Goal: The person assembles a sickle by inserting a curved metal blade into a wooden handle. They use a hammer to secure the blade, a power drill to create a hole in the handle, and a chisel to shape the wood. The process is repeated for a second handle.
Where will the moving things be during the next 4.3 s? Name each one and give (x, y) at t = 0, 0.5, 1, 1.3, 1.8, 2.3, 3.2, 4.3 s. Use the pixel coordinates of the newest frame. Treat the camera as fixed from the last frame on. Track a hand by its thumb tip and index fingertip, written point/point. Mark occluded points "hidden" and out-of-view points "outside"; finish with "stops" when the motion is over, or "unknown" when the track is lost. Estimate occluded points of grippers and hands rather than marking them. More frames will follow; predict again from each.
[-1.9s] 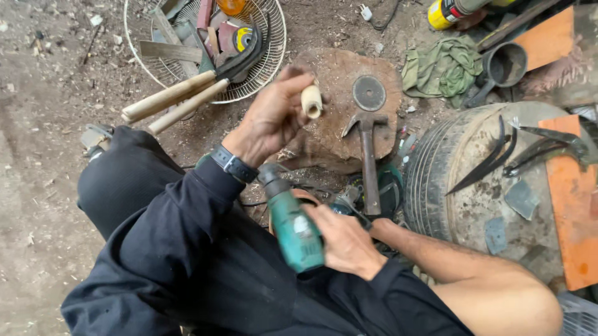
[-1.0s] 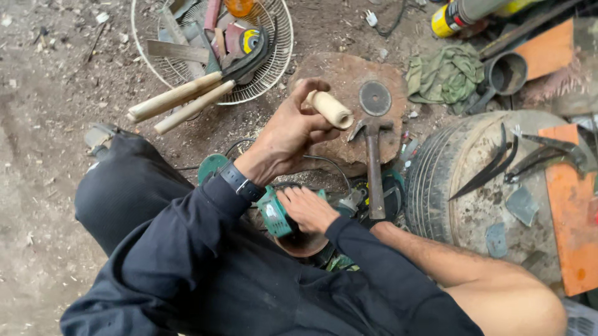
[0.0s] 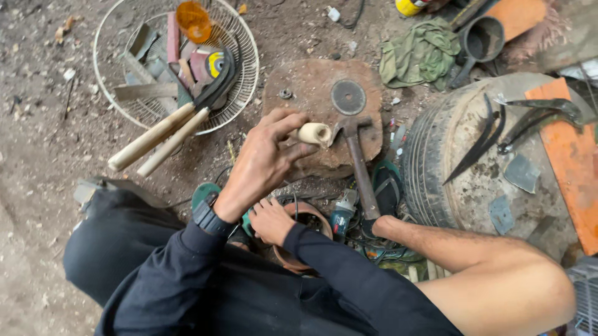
pale wooden handle: (306, 134) (329, 175) (346, 192) (351, 183) (341, 172) (303, 169) (299, 169) (284, 164)
curved metal sickle blade: (490, 143) (490, 143) (475, 161) (496, 167) (478, 97) (454, 75) (477, 85) (318, 133)
left hand: (315, 149)/(309, 120) (338, 181)/(337, 164) (353, 199)/(350, 186) (366, 191)/(363, 179) (369, 191)/(369, 176) (318, 180)/(316, 168) (320, 175)/(315, 157) (307, 148)/(302, 140)
right hand: (258, 234)/(254, 214) (465, 162)/(469, 165) (451, 187)/(451, 192) (466, 189)/(470, 190) (387, 180)/(392, 167) (372, 157)/(367, 153) (391, 140)/(392, 138) (317, 176)/(320, 173)

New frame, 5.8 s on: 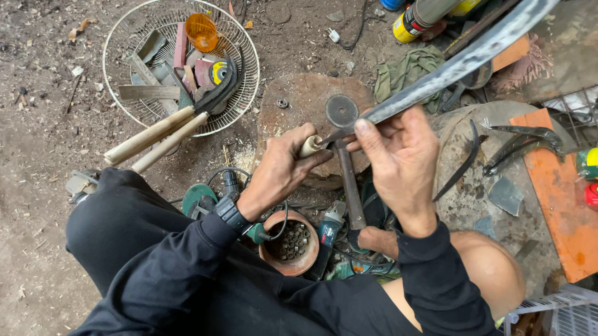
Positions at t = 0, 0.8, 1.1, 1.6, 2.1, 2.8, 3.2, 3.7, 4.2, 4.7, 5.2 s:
pale wooden handle: (305, 149) (299, 162) (327, 152) (341, 133) (327, 134) (314, 148) (294, 172) (290, 187) (285, 165) (290, 190) (289, 187)
curved metal sickle blade: (447, 75) (415, 77) (410, 69) (395, 57) outside outside (212, 28) (217, 36) (204, 39) (197, 57) (220, 54)
left hand: (332, 156)/(308, 152) (340, 158)/(326, 153) (349, 153)/(343, 142) (363, 128)/(369, 111) (330, 70)/(343, 83) outside outside outside/(234, 23) outside/(205, 14) outside/(162, 13) outside/(221, 13)
right hand: (360, 123)/(369, 114) (340, 141)/(344, 138) (361, 118)/(366, 113) (364, 98)/(367, 82) (319, 167)/(321, 130) (303, 163)/(296, 162) (292, 189)/(285, 190) (280, 211)/(275, 198) (277, 200)/(292, 182) (285, 221)/(280, 195) (275, 208)/(278, 204)

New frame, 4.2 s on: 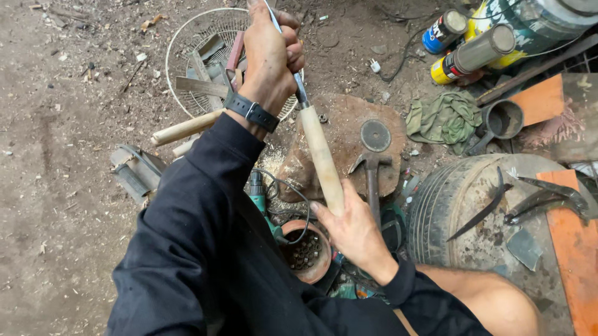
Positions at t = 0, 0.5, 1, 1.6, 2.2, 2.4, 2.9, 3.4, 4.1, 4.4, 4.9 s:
pale wooden handle: (326, 173) (328, 197) (325, 194) (327, 194) (344, 191) (340, 195) (319, 216) (326, 213) (324, 203) (329, 201) (337, 205)
curved metal sickle blade: (283, 45) (275, 59) (296, 61) (298, 55) (309, 47) (299, 51) (268, 59) (266, 60) (290, 83) (285, 70) (296, 60)
left hand: outside/(286, 24) outside/(251, 16) (275, 8)/(305, 26) (273, 11)/(312, 38) (253, 13)/(304, 28) (260, 15)/(296, 32) outside/(242, 16) outside/(234, 23) (264, 12)/(271, 44) (267, 13)/(294, 33) (255, 21)/(287, 34)
right hand: (313, 204)/(329, 190) (319, 225)/(316, 199) (309, 211)/(310, 209) (310, 213)/(314, 206) (346, 177)/(314, 179) (340, 183)/(309, 184) (300, 238)/(305, 222) (314, 233)/(307, 210) (319, 210)/(301, 202) (326, 201)/(305, 196) (348, 183)/(303, 182)

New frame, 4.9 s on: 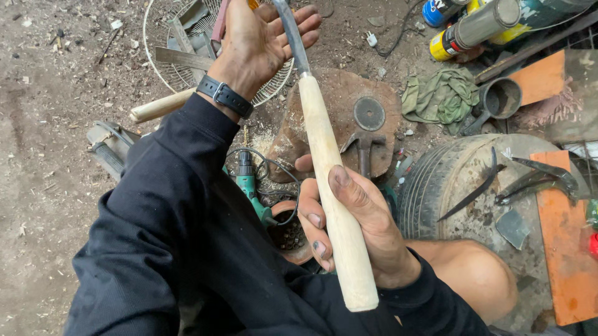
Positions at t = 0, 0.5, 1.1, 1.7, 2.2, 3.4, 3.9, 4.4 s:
pale wooden handle: (334, 189) (326, 163) (347, 155) (374, 118) (370, 122) (376, 119) (373, 163) (377, 161)
curved metal sickle blade: (291, 28) (334, 39) (442, 61) (506, 50) (465, 49) (472, 34) (387, 4) (367, 17)
left hand: outside/(279, 5) outside (373, 39)/(389, 37) outside (325, 16)/(328, 28) (339, 23)/(343, 34) (373, 77)/(380, 76) (363, 77)/(370, 77)
right hand: (346, 165)/(297, 164) (309, 168)/(309, 149) (345, 122)/(346, 132) (383, 84)/(385, 101) (368, 98)/(370, 109) (363, 101)/(370, 105) (356, 136)/(359, 133) (398, 123)/(352, 118)

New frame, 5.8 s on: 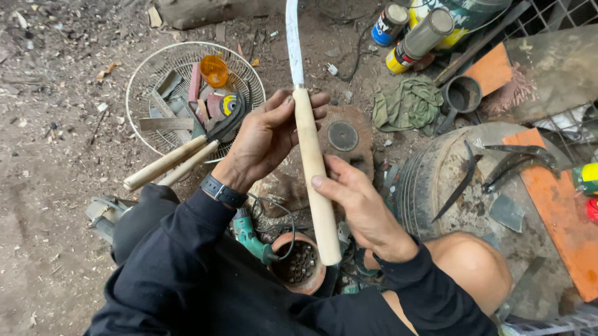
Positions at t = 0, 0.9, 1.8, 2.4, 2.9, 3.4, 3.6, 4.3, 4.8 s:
pale wooden handle: (316, 175) (317, 178) (287, 209) (285, 220) (283, 186) (250, 159) (248, 162) hidden hidden
curved metal sickle blade: (293, 37) (288, 39) (202, 77) (217, 85) (225, 87) (231, 102) (239, 101) (256, 83) (289, 87)
claw hammer: hidden hidden (314, 195) (314, 195) (314, 195) (347, 179) (344, 184) (331, 170) (356, 170)
left hand: (287, 98)/(305, 88) (263, 109)/(278, 109) (204, 48)/(236, 69) (216, 67)/(247, 82) (185, 44)/(220, 52) (211, 75)/(221, 102) (240, 59)/(259, 79) (272, 41)/(285, 84) (288, 46)/(309, 88)
right hand: (314, 178)/(302, 158) (299, 185)/(302, 156) (275, 227)/(276, 211) (270, 227)/(273, 218) (277, 209)/(291, 184) (339, 193)/(358, 171) (335, 192)/(349, 180) (318, 182)/(320, 186) (335, 179)/(335, 177)

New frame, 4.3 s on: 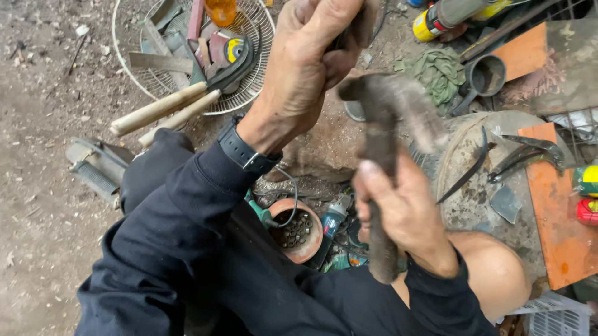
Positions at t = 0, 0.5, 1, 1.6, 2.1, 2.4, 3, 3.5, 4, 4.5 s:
pale wooden handle: hidden hidden hidden (328, 129) (411, 164) (448, 211) (437, 203) (380, 179) (333, 172) (320, 172)
curved metal sickle blade: (338, 39) (378, 50) (382, 44) (351, 114) (333, 94) (328, 110) (335, 104) (321, 101) stops
curved metal sickle blade: (475, 165) (475, 165) (475, 165) (475, 165) (475, 165) (492, 176) (469, 159) (389, 72) (299, 8) (301, 34)
claw hammer: (381, 154) (410, 157) (379, 143) (351, 157) stops
left hand: outside/(353, 42) outside/(382, 52) outside/(382, 49) (368, 50)/(367, 82) (339, 91)/(338, 91) (340, 119)/(341, 108) (352, 112)/(352, 95) (390, 101)/(399, 96) outside (301, 22)/(314, 10)
right hand: (357, 163)/(355, 166) (380, 164)/(377, 159) (364, 149)/(380, 133) (315, 138)/(322, 120) (414, 139)/(411, 150) (452, 202)/(463, 202) (432, 185)/(434, 186) (359, 185)/(365, 162) (312, 181)/(319, 172) (300, 183)/(307, 172)

